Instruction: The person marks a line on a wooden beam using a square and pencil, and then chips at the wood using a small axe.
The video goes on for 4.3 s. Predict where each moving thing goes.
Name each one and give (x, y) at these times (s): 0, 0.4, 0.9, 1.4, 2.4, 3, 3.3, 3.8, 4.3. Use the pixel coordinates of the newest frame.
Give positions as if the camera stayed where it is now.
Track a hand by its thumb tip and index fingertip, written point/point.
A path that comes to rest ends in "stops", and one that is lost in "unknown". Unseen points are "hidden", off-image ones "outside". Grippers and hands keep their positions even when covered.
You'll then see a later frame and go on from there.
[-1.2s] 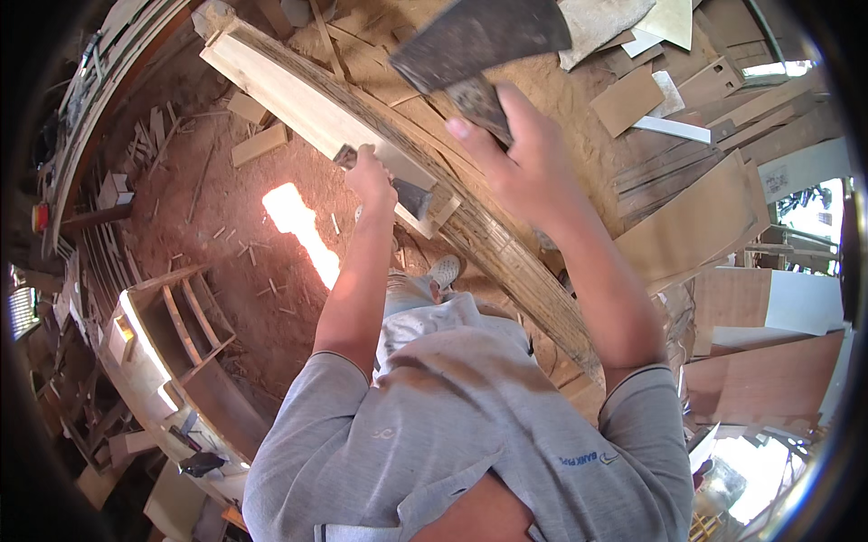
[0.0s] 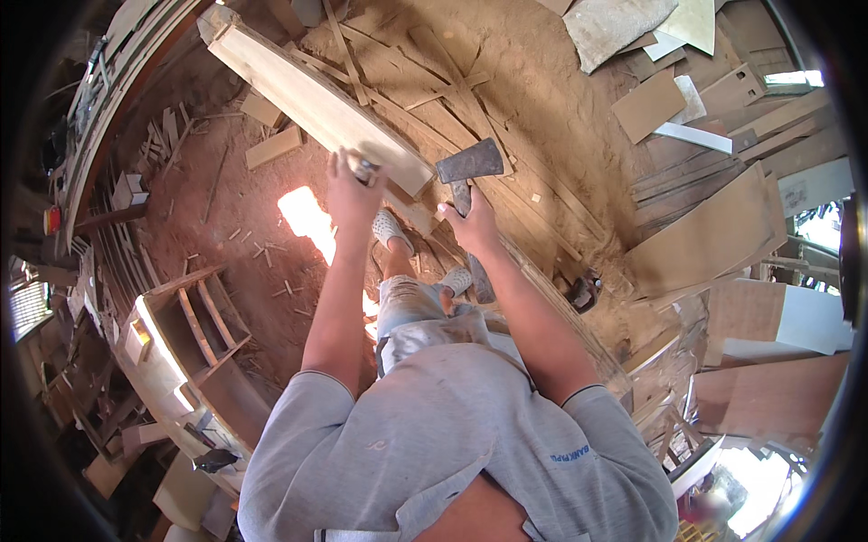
small axe with dark head: (462, 187) (459, 187) (463, 189) (498, 176) (486, 95) (421, 50) (488, 30) (531, 47) (448, 47)
wide chisel with wooden handle: (364, 169) (386, 193) (409, 226) (392, 158) (406, 159) (402, 158) (396, 159) (403, 163) (389, 163)
left hand: (388, 168)/(350, 150) (396, 203)/(365, 168) (424, 234)/(421, 230) (414, 127)/(404, 145) (434, 138)/(424, 155) (422, 140)/(416, 150) (418, 139)/(411, 153) (426, 146)/(419, 157) (401, 140)/(398, 150)
right hand: (443, 206)/(465, 196) (441, 207)/(462, 200) (440, 208)/(462, 198) (468, 195)/(488, 192) (445, 132)/(476, 108) (413, 100)/(452, 88) (416, 35)/(455, 9) (427, 114)/(457, 88) (423, 84)/(462, 72)

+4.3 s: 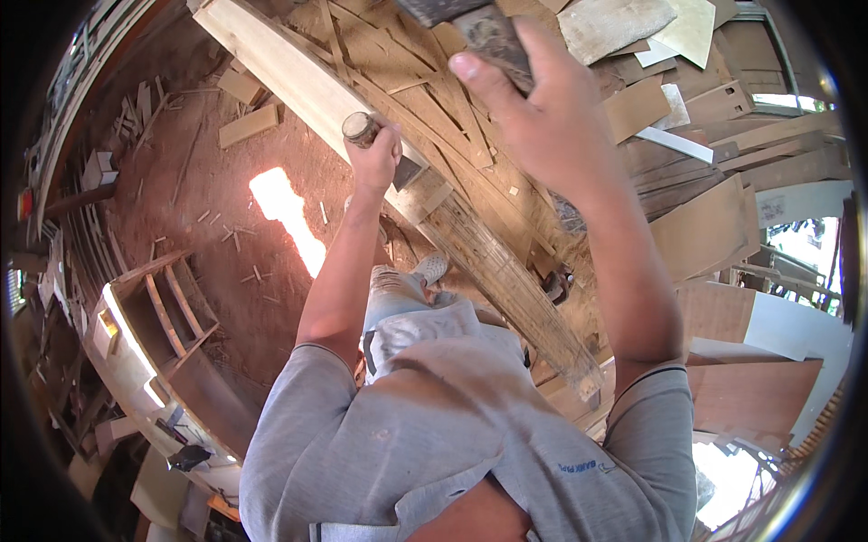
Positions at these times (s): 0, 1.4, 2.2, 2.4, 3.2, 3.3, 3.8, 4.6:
small axe with dark head: (486, 34) (524, 69) (452, 103) (543, 123) (519, 218) (498, 242) (481, 260) (482, 260)
wide chisel with wooden handle: (381, 149) (374, 156) (375, 163) (364, 158) (356, 186) (397, 196) (383, 249) (453, 219)
left hand: (397, 125)/(393, 136) (383, 133)/(379, 146) (361, 129)/(362, 140) (375, 130)/(370, 143) (366, 155)/(364, 159) (407, 190)/(404, 167) (409, 264)/(414, 239) (399, 130)/(394, 105)
right hand: (457, 69)/(492, 62) (493, 99)/(512, 102) (454, 145)/(476, 131) (521, 154)/(539, 157) (503, 250)/(517, 249) (491, 272)/(506, 270) (480, 283)/(497, 267) (470, 236)/(471, 236)

